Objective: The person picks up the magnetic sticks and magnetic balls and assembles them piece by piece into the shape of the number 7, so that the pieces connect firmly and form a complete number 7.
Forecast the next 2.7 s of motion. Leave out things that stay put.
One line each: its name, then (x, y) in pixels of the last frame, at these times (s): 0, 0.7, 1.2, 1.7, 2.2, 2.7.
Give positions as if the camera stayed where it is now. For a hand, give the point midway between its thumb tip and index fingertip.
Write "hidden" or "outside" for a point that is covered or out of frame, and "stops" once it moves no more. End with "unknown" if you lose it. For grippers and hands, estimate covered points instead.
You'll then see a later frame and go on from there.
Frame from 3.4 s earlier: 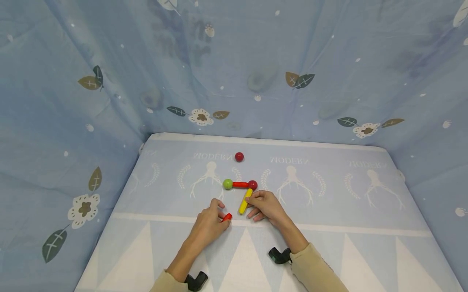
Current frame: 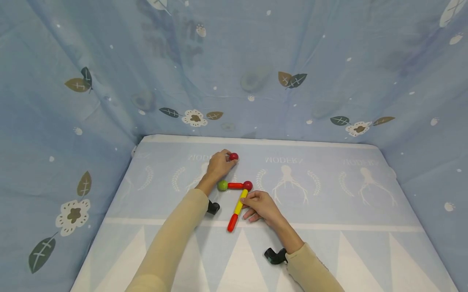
red magnetic ball: (233, 157) (228, 164) (219, 189) (219, 220) (223, 235) (226, 237)
left hand: (231, 158) (226, 166) (218, 191) (217, 222) (222, 238) (224, 241)

